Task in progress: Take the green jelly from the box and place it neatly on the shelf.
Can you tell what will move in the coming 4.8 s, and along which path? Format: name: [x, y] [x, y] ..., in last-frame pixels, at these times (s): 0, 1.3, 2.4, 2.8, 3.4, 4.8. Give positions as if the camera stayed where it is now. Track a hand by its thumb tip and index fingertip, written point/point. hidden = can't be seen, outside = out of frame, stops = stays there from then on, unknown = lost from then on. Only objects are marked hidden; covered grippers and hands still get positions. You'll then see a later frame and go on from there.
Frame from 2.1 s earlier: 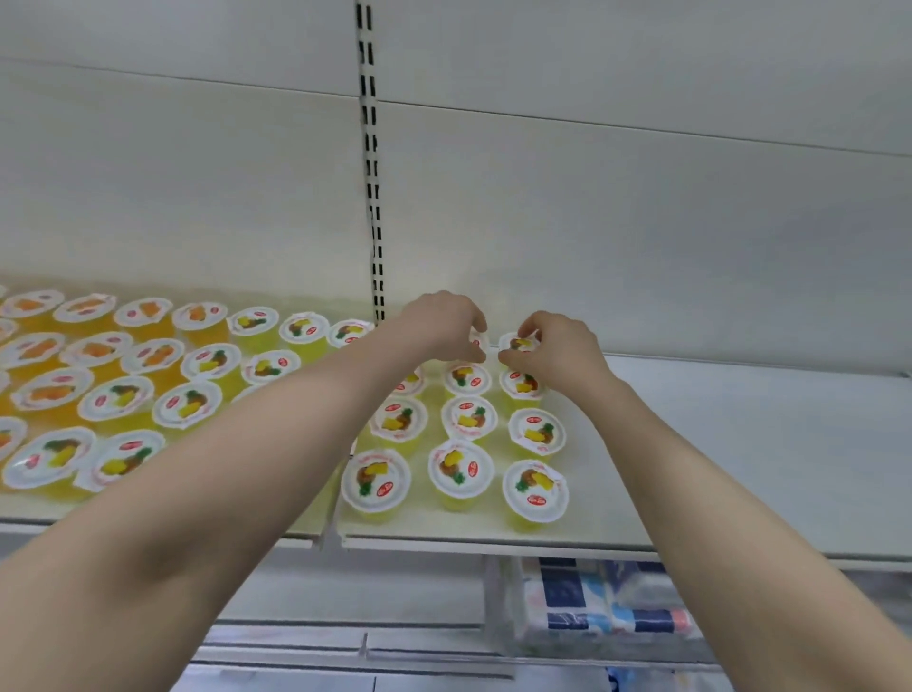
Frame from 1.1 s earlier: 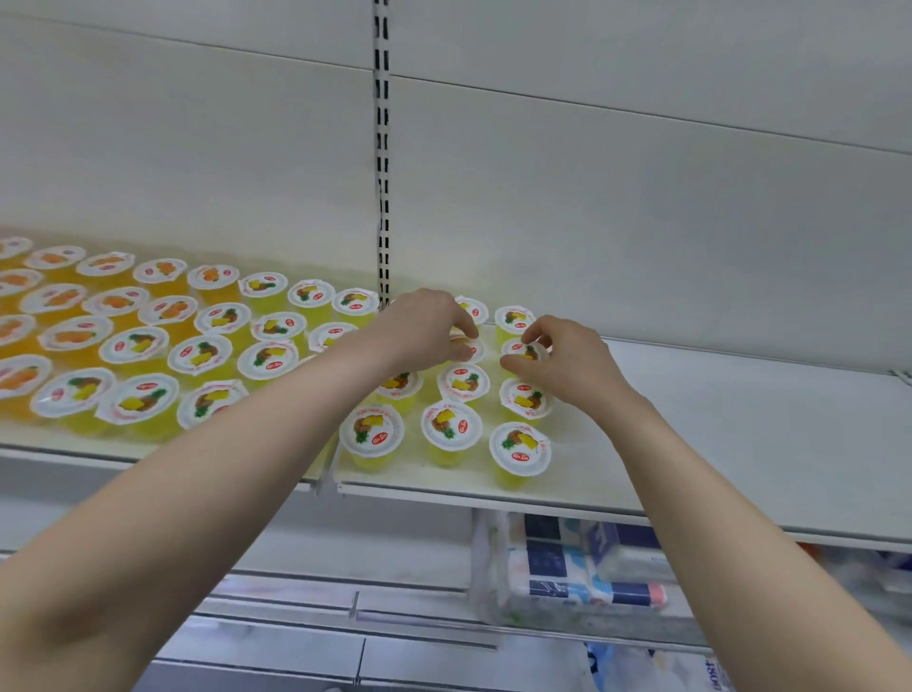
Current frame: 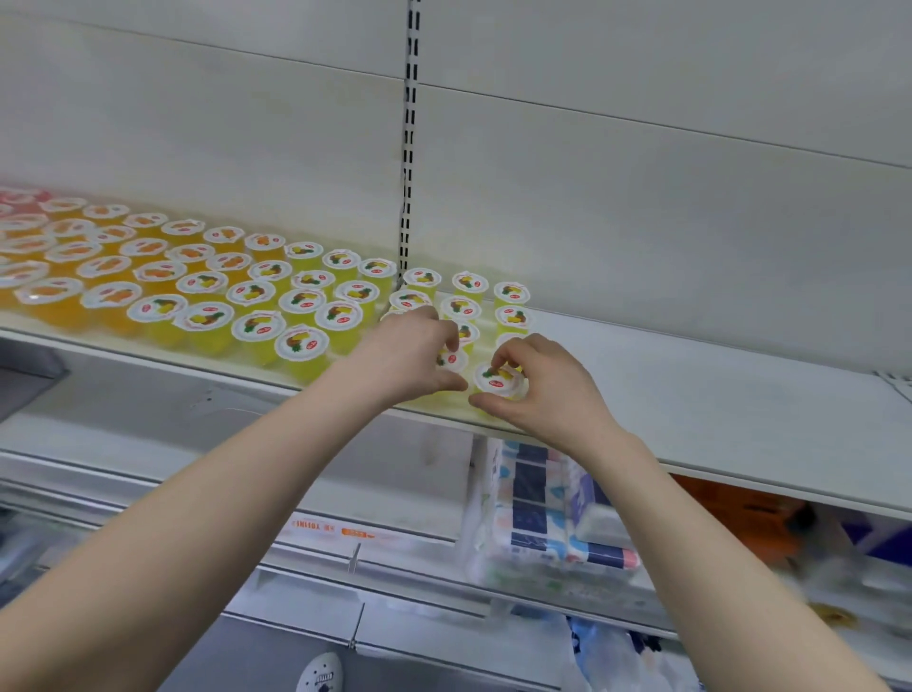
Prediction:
green jelly cup: [497, 381] [514, 389] stops
left hand: [466, 379]/[453, 348] [415, 389]/[409, 340] [374, 318]/[361, 310] [361, 276]/[360, 260] [379, 288]/[360, 276] [313, 354]/[317, 320]
right hand: [475, 396]/[497, 371] [477, 339]/[489, 331] [432, 287]/[445, 282] [392, 295]/[419, 291] [392, 289]/[418, 289] [349, 365]/[383, 346]

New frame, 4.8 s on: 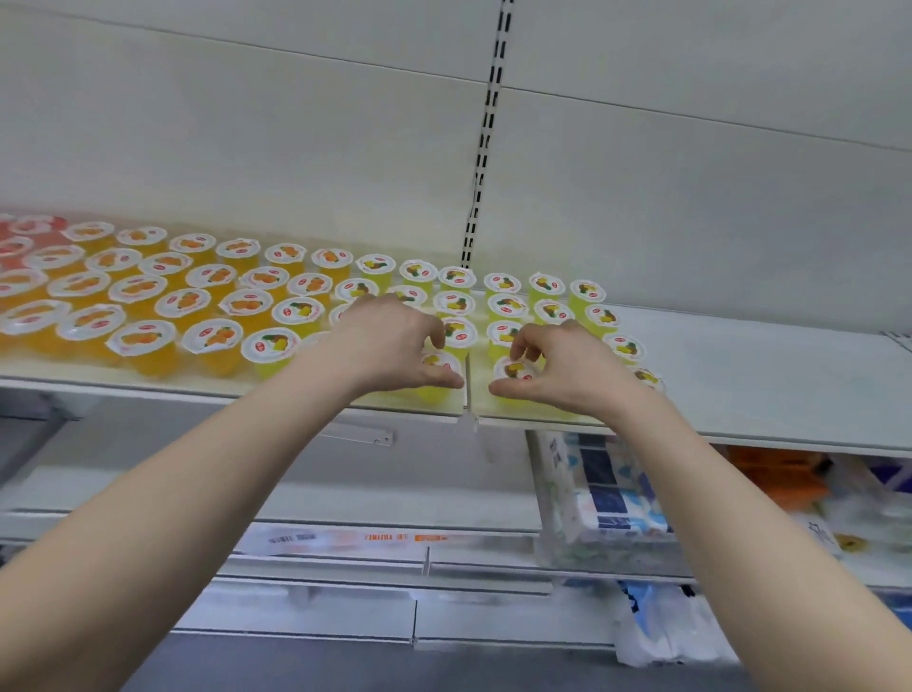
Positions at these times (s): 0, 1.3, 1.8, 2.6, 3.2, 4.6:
left hand: [463, 379]/[441, 342] [334, 374]/[327, 335] [348, 387]/[334, 342] [363, 288]/[359, 271] [379, 259]/[376, 242] [374, 284]/[360, 272]
right hand: [495, 386]/[515, 362] [370, 375]/[391, 345] [366, 376]/[395, 350] [385, 292]/[408, 291] [403, 261]/[421, 254] [390, 286]/[415, 273]

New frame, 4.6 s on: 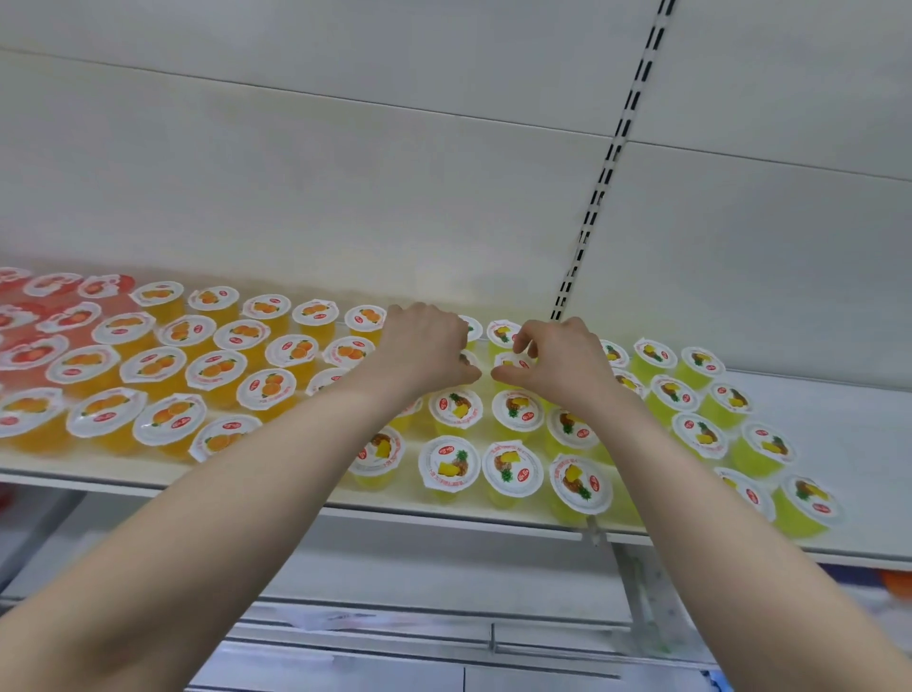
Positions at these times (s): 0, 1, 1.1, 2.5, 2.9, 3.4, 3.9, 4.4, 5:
left hand: [474, 361]/[454, 344] [469, 368]/[449, 350] [474, 367]/[453, 352] [341, 332]/[342, 313] [373, 325]/[374, 302] [376, 318]/[377, 299] [369, 354]/[367, 332] [366, 349]/[361, 323] [356, 394]/[345, 362]
right hand: [493, 364]/[517, 347] [518, 385]/[530, 383] [517, 385]/[530, 386] [431, 333]/[439, 318] [401, 324]/[422, 304] [399, 321]/[415, 309] [373, 362]/[399, 344] [384, 356]/[406, 336] [368, 402]/[393, 379]

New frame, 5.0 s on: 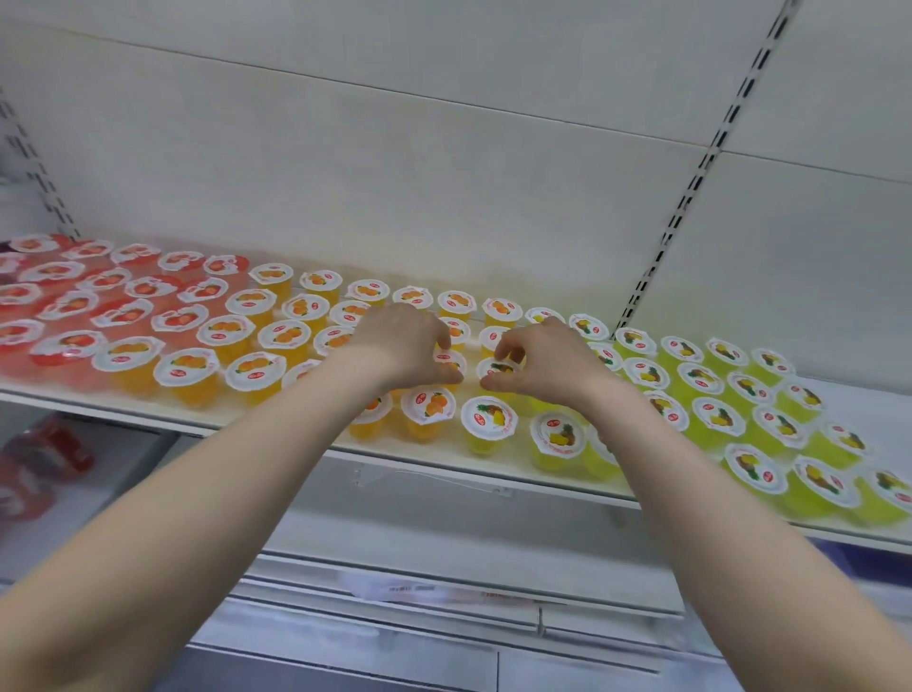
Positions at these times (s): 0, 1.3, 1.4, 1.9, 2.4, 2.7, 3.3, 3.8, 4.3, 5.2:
orange jelly cup: [368, 291] [368, 291] [368, 291] [368, 291] [394, 286] [402, 286] [410, 294] stops
orange jelly cup: [321, 282] [321, 282] [321, 282] [321, 282] [359, 283] [365, 282] [369, 288] stops
left hand: [467, 370]/[450, 342] [402, 361]/[387, 345] [371, 344]/[361, 328] [332, 272]/[340, 257] [380, 296]/[377, 276] [379, 290]/[380, 271] [366, 317]/[369, 298] [356, 315]/[353, 300] [358, 348]/[354, 323] [315, 414]/[326, 366]
right hand: [479, 377]/[495, 359] [477, 357]/[479, 345] [464, 336]/[467, 325] [398, 290]/[420, 274] [397, 302]/[418, 286] [399, 300]/[420, 280] [377, 328]/[400, 312] [373, 335]/[396, 328] [362, 360]/[391, 342] [353, 417]/[375, 385]

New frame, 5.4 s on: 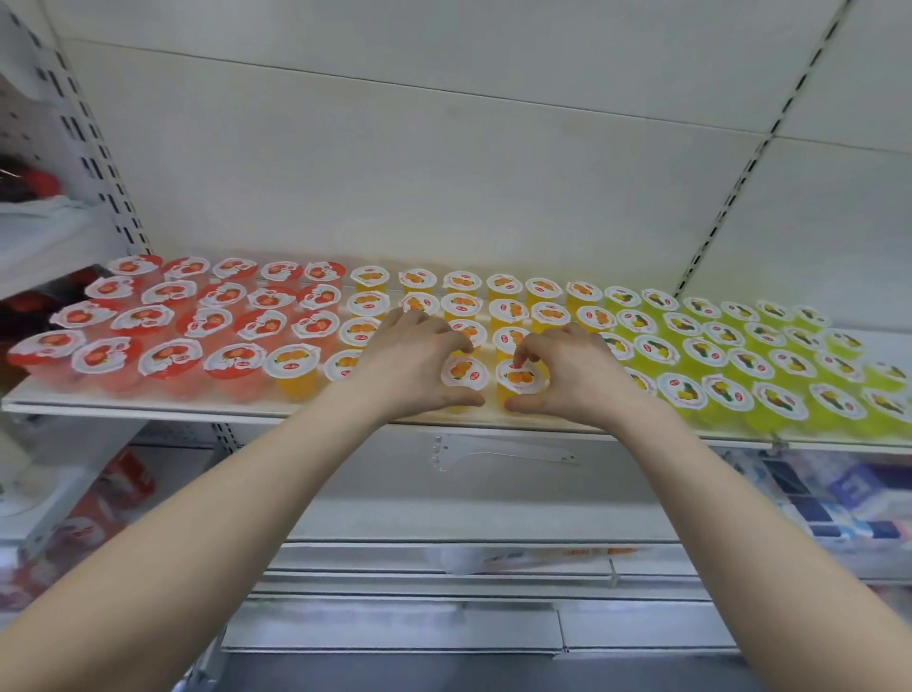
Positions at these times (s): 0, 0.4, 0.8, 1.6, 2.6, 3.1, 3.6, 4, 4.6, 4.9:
left hand: [486, 397]/[470, 349] [393, 398]/[380, 343] [363, 394]/[356, 350] [374, 329]/[364, 307] [385, 301]/[373, 285] [382, 265]/[364, 253] [389, 277]/[374, 263] [322, 234]/[318, 222] [286, 276]/[290, 256] [284, 272]/[287, 247]
right hand: [506, 402]/[517, 364] [438, 380]/[443, 339] [404, 389]/[410, 356] [403, 330]/[419, 315] [403, 308]/[421, 295] [409, 272]/[421, 259] [405, 278]/[417, 268] [384, 248]/[393, 241] [303, 272]/[327, 263] [303, 269]/[325, 254]

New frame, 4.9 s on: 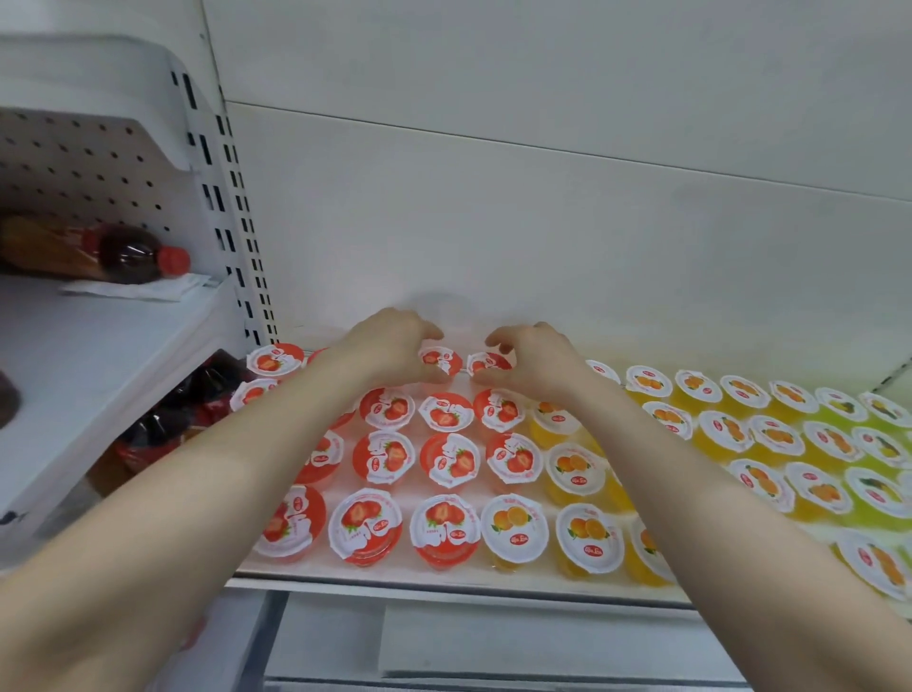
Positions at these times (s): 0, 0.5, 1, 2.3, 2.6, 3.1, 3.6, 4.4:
left hand: [449, 373]/[441, 336] [452, 429]/[467, 400] [459, 415]/[463, 391] [458, 575]/[455, 500] [451, 562]/[449, 502] [457, 567]/[455, 502] [337, 588]/[345, 487] [292, 565]/[286, 499]
right hand: [473, 371]/[488, 346] [485, 420]/[497, 397] [485, 411]/[501, 390] [491, 582]/[509, 511] [504, 568]/[514, 510] [510, 575]/[522, 511] [418, 573]/[435, 489] [356, 572]/[381, 507]

